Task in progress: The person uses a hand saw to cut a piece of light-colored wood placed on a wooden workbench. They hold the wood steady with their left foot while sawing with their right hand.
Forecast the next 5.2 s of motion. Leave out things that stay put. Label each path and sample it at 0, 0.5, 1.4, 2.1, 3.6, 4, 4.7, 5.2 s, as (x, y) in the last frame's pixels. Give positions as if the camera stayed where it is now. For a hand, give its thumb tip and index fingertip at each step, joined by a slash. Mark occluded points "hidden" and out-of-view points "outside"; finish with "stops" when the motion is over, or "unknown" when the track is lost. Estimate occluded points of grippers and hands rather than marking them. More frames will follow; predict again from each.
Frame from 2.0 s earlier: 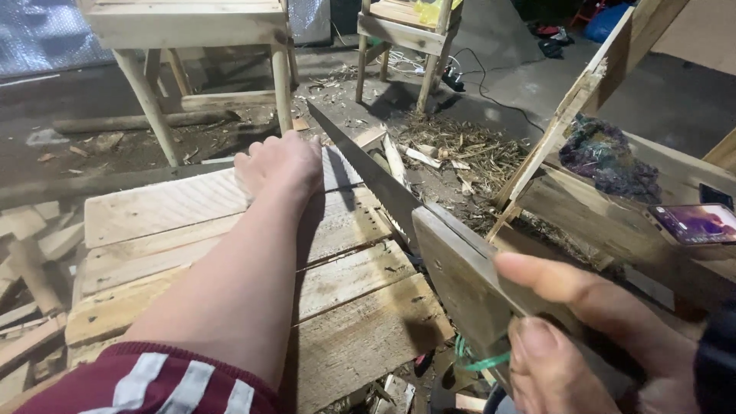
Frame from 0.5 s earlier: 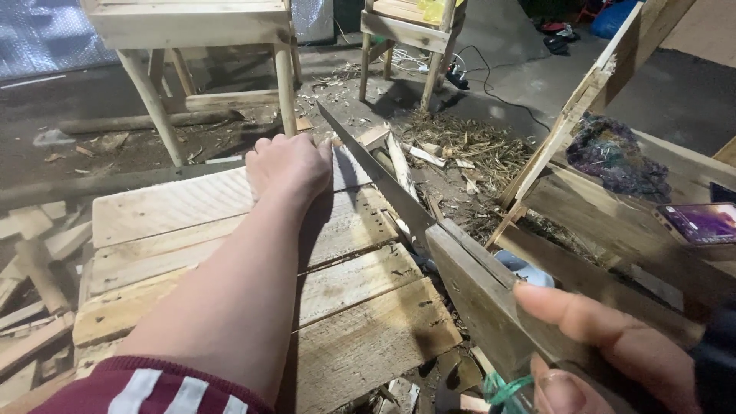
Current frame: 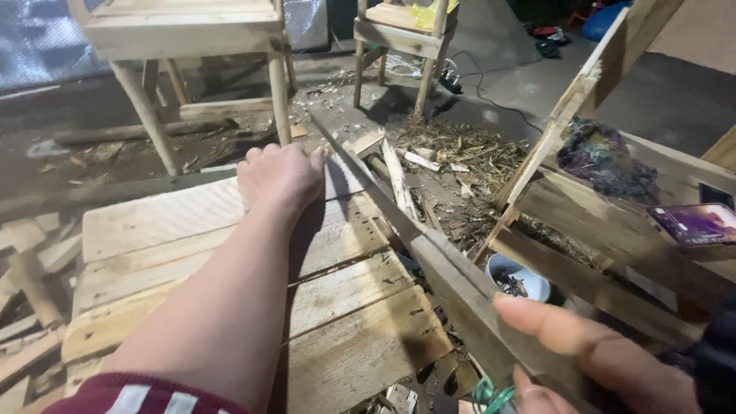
hand saw with wooden handle: (439, 262) (440, 263) (440, 264) (440, 257) (432, 254) (435, 257) (419, 251) (419, 255)
left hand: (321, 144)/(301, 166) (323, 146)/(298, 167) (318, 145)/(294, 160) (316, 143)/(294, 158) (301, 150)/(293, 156) (309, 146)/(292, 159) stops

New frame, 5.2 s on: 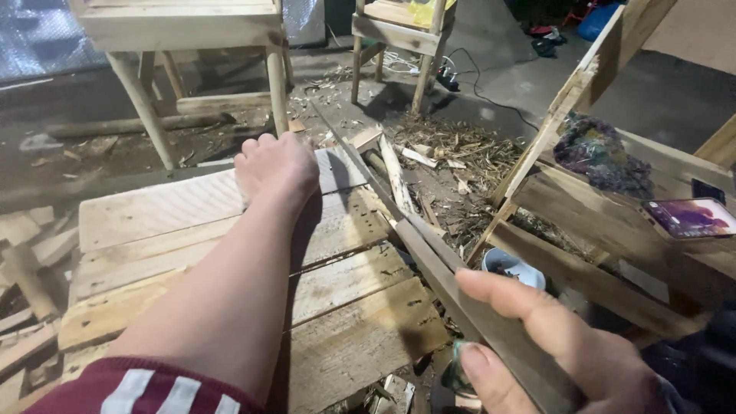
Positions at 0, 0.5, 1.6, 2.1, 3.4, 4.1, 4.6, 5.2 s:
hand saw with wooden handle: (419, 241) (424, 237) (424, 247) (423, 244) (467, 242) (440, 260) (442, 260) (404, 227)
left hand: (307, 137)/(292, 149) (303, 139)/(292, 152) (288, 143)/(288, 149) (298, 138)/(289, 146) (286, 145)/(286, 148) (314, 137)/(295, 161) (320, 137)/(299, 170) (310, 133)/(287, 148)
right hand: (455, 299)/(454, 234) (469, 318)/(469, 255) (445, 310)/(441, 238) (477, 315)/(470, 245) (551, 321)/(534, 252) (524, 370)/(514, 295) (514, 360)/(498, 288) (446, 284)/(435, 232)

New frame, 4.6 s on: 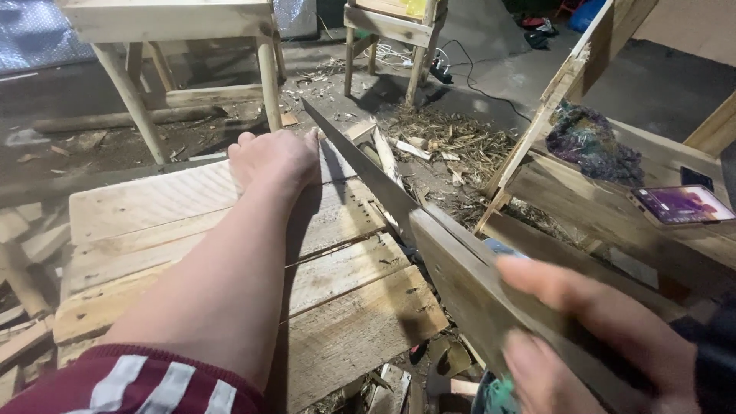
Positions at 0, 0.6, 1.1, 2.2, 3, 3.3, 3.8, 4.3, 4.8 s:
hand saw with wooden handle: (438, 244) (400, 212) (411, 223) (411, 238) (407, 225) (406, 224) (384, 206) (375, 200) (395, 222)
left hand: (314, 126)/(294, 160) (305, 123)/(281, 138) (298, 129)/(280, 145) (303, 125)/(278, 142) (307, 127)/(288, 145) (303, 126)/(283, 143) (305, 127)/(286, 142) (302, 127)/(287, 142) (291, 129)/(286, 142)
right hand: (510, 340)/(494, 271) (443, 267)/(431, 217) (463, 291)/(454, 241) (461, 343)/(455, 266) (438, 284)/(431, 229) (444, 298)/(435, 237) (420, 279)/(421, 227) (409, 273)/(408, 219) (403, 270)/(403, 222)

